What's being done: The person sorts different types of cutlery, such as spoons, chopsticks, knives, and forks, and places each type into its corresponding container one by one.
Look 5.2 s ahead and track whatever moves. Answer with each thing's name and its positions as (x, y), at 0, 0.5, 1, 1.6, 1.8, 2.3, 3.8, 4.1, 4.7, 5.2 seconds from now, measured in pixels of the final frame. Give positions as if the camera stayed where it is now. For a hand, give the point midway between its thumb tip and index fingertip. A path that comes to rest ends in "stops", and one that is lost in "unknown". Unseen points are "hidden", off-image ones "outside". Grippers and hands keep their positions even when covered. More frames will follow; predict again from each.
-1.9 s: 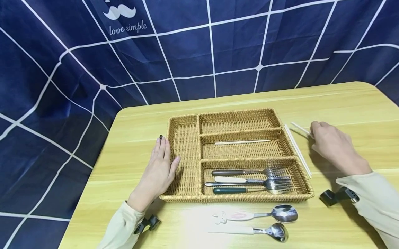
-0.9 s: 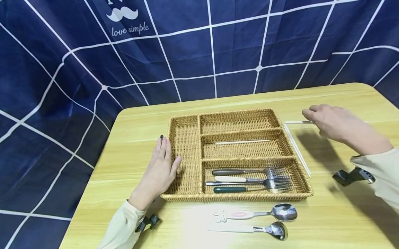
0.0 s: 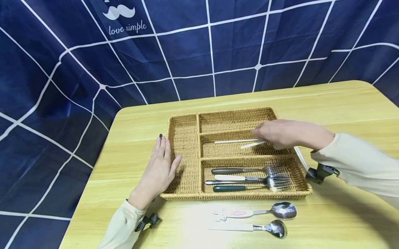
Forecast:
white chopstick: (271, 141) (251, 144) (243, 143) stops
white chopstick: (298, 149) (298, 149) (298, 149) (298, 149) (298, 149) (298, 149) (298, 149) (296, 147) (305, 146) (311, 146)
right hand: (276, 141) (253, 142) (247, 144) (248, 143) (249, 143) (247, 140) (303, 137) (302, 140) (309, 142) (314, 144)

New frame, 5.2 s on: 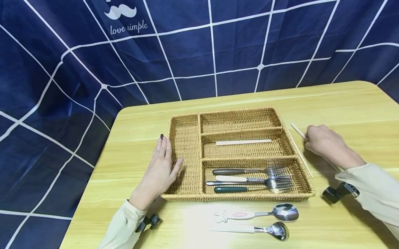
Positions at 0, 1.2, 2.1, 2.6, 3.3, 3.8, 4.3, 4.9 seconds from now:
white chopstick: (314, 147) (319, 128) (312, 125) (304, 126) (292, 129) (282, 132) (269, 145) (255, 145)
right hand: (317, 145) (321, 125) (313, 124) (307, 124) (297, 126) (288, 131) (269, 146) (261, 145)

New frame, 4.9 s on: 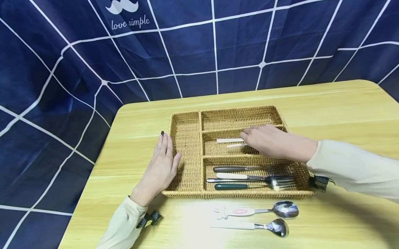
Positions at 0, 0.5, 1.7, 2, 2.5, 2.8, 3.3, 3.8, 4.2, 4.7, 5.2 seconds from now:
white chopstick: (256, 142) (245, 143) stops
white chopstick: (303, 153) (303, 153) (303, 153) (303, 153) (303, 153) (303, 153) (311, 145) (312, 139) (315, 131) (296, 115) (278, 121)
right hand: (262, 143) (249, 142) (256, 128) (287, 118) (304, 133) (303, 140) (310, 141) (313, 139) (311, 128) (296, 116) (281, 124)

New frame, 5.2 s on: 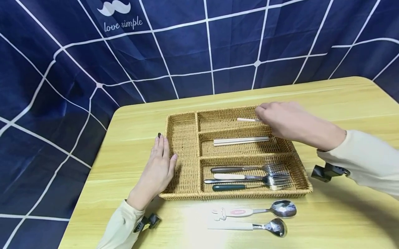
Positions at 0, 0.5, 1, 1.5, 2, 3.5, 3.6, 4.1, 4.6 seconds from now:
white chopstick: (272, 122) (258, 135) (244, 142) stops
right hand: (277, 124) (263, 136) (253, 143) (247, 144) (243, 147) (241, 213) (242, 223) (249, 230) (254, 230)

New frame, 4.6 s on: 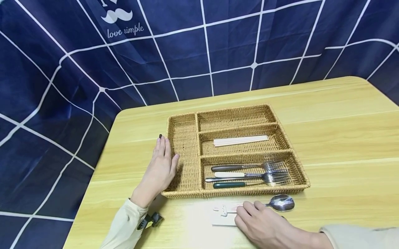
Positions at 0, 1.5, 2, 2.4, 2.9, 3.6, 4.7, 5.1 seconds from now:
white-handled spoon: (251, 222) (248, 154) (246, 134) (240, 122) (240, 115) (231, 114) (232, 125) (232, 125)
right hand: (254, 224) (249, 152) (244, 131) (240, 119) (241, 114) (234, 113) (249, 119) (259, 146)

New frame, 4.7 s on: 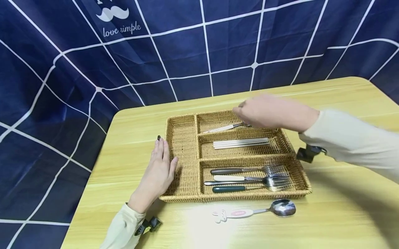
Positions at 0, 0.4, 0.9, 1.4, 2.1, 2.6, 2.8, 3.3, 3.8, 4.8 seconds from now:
pink bunny-handled spoon: (254, 212) (254, 212) (254, 212) (254, 212) (254, 212) (256, 212) (256, 215) (256, 217) (262, 218) (269, 195)
right hand: (249, 120) (259, 148) (260, 167) (250, 185) (251, 210) (253, 215) (251, 219) (240, 222) (244, 238) (257, 199)

